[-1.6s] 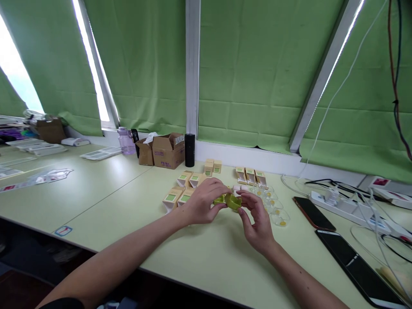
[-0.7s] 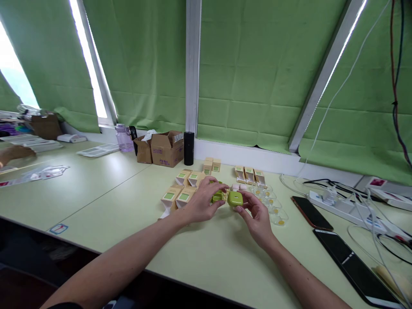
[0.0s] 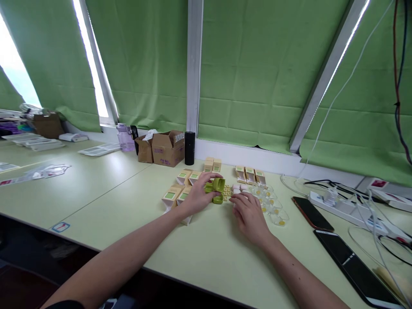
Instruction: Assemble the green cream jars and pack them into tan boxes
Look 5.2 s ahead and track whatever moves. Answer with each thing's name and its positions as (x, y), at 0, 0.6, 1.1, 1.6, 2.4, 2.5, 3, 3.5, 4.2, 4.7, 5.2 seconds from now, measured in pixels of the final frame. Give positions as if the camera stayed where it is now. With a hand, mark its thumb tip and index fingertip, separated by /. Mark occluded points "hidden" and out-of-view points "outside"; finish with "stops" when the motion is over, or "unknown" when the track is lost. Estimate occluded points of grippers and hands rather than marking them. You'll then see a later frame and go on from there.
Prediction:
green jar lid: (219, 185) (222, 188) (222, 188) (222, 189) (221, 189) (222, 190) (225, 195) (226, 196) (227, 200) stops
left hand: (218, 192)/(222, 178) (223, 198)/(223, 183) (224, 199)/(222, 182) (223, 198)/(222, 183) (222, 198)/(222, 183) (223, 199)/(222, 184) (225, 204)/(226, 188) (226, 205)/(226, 189) (228, 209)/(229, 193) (230, 213)/(230, 196) (230, 214)/(231, 196)
right hand: (236, 208)/(228, 201) (225, 214)/(223, 206) (224, 213)/(223, 203) (226, 211)/(224, 205) (239, 199)/(233, 200) (241, 197)/(235, 195) (239, 192)/(236, 200) (236, 196)/(236, 193) (235, 202)/(230, 200) (235, 204)/(229, 201) (234, 203)/(229, 203)

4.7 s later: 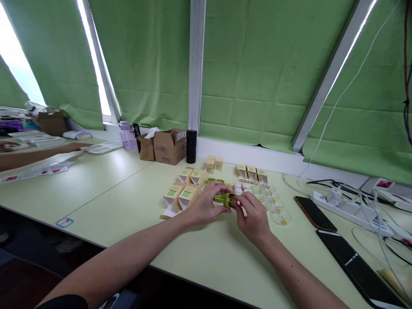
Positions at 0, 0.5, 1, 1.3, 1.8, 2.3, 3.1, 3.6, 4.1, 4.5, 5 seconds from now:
left hand: (231, 212)/(232, 194) (231, 212)/(233, 195) (232, 214)/(233, 196) (232, 214)/(233, 195) (232, 213)/(234, 195) (232, 211)/(232, 190) (226, 197)/(226, 199) stops
right hand: (237, 202)/(231, 200) (236, 202)/(231, 201) (235, 202)/(230, 204) (234, 202)/(229, 204) (235, 205)/(230, 201) (236, 207)/(233, 190) stops

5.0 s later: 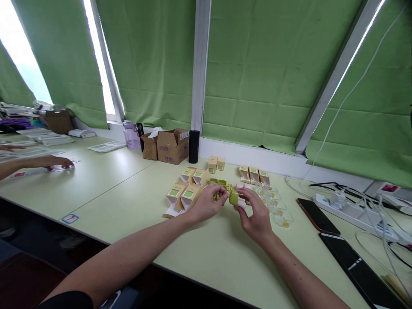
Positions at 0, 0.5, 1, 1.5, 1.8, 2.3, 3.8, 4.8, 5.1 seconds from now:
left hand: (228, 195)/(226, 200) (227, 194)/(224, 200) (222, 189)/(223, 186) (234, 207)/(236, 189) (233, 205)/(237, 189) (233, 204)/(237, 189) (232, 204)/(236, 186) (231, 205)/(238, 194) (234, 206)/(235, 191)
right hand: (238, 204)/(237, 191) (239, 204)/(238, 191) (241, 204)/(239, 190) (238, 206)/(237, 191) (239, 206)/(234, 197) (239, 205)/(231, 196) (241, 205)/(232, 197) (244, 193)/(239, 204) (247, 193)/(241, 204)

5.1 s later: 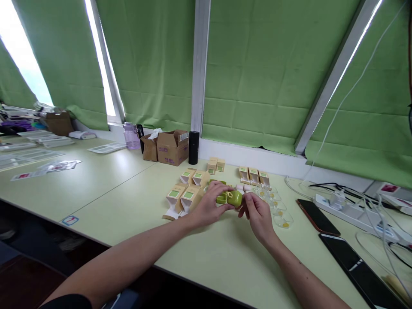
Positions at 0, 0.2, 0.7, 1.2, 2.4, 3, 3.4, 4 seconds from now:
green jar lid: (234, 199) (229, 191) (227, 187) (226, 188) (226, 190) (229, 194) (230, 197) (232, 199)
small gold ring handle: (229, 196) (223, 187) (220, 188) hidden hidden (222, 194) (224, 196) (224, 198)
pale pink jar insert: hidden (241, 206) (240, 205) (240, 202) (242, 199) (239, 196) (238, 199) (238, 200)
left hand: (234, 207)/(234, 192) (232, 199)/(230, 185) (229, 197)/(226, 183) (228, 198)/(224, 182) (230, 201)/(227, 183) (231, 205)/(233, 186) (233, 208)/(234, 189) (233, 208)/(236, 193)
right hand: (247, 194)/(241, 205) (250, 191)/(248, 196) (244, 210)/(241, 203) (239, 202)/(241, 201) (240, 201)/(240, 193) (239, 198)/(237, 193) (237, 200)/(234, 197) (237, 199)/(234, 192)

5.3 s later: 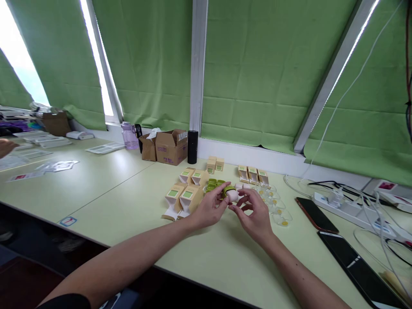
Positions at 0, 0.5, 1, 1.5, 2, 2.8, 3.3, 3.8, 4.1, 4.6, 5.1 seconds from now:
green jar lid: (229, 191) (228, 196) (228, 196) (228, 196) (227, 197) (227, 197) (229, 196) (232, 193) (232, 193) (234, 194) (233, 198)
small gold ring handle: hidden hidden hidden hidden hidden hidden hidden hidden hidden (226, 189) (233, 199)
pale pink jar insert: (232, 196) (233, 202) (232, 201) (232, 201) hidden hidden (232, 201) (233, 198) (234, 198) (239, 189) (238, 192)
left hand: (231, 199)/(231, 183) (235, 202)/(238, 189) (235, 199)/(237, 189) (236, 200)/(236, 187) (237, 202)/(235, 190) (236, 201)/(236, 190) (232, 203)/(238, 189) (232, 203)/(237, 188) (233, 201)/(237, 188) (228, 192)/(230, 186) (229, 202)/(237, 189)
right hand: (231, 204)/(236, 194) (234, 206)/(228, 194) (234, 205)/(229, 193) (235, 205)/(229, 192) (234, 205)/(227, 194) (235, 204)/(228, 194) (235, 205)/(230, 193) (233, 205)/(234, 188) (237, 203)/(237, 190) (239, 197)/(240, 187) (240, 192)/(236, 194)

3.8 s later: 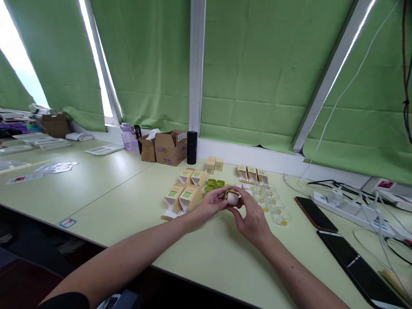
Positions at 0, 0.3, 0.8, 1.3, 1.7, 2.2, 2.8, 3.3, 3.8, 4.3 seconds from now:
green jar lid: (231, 193) (231, 193) (233, 193) (232, 197) (232, 195) (231, 193) (224, 186) (224, 186) (223, 184) (222, 182)
small gold ring handle: hidden hidden (225, 189) (232, 199) (228, 193) (226, 188) (220, 182) stops
pale pink jar insert: (232, 198) (233, 197) (238, 189) (237, 192) (236, 194) (235, 197) (229, 190) (229, 190) (227, 187) (225, 186)
clear jar with yellow sticker: (281, 217) (281, 217) (281, 217) (281, 217) (281, 217) (281, 217) (280, 215) (253, 218) (245, 210) (239, 198)
left hand: (230, 203)/(235, 187) (232, 201)/(236, 188) (227, 192)/(229, 186) (228, 202)/(236, 189) (233, 202)/(232, 188) (235, 196)/(234, 197) (227, 187)/(228, 192) (227, 187)/(228, 192) (225, 185)/(227, 190) (223, 182)/(225, 188)
right hand: (232, 205)/(233, 188) (236, 203)/(235, 190) (238, 197)/(239, 187) (239, 191)/(235, 194) (242, 192)/(237, 202) (242, 194)/(239, 204) (278, 206)/(280, 208) (251, 213)/(259, 220) (247, 216)/(243, 203) (244, 201)/(237, 191)

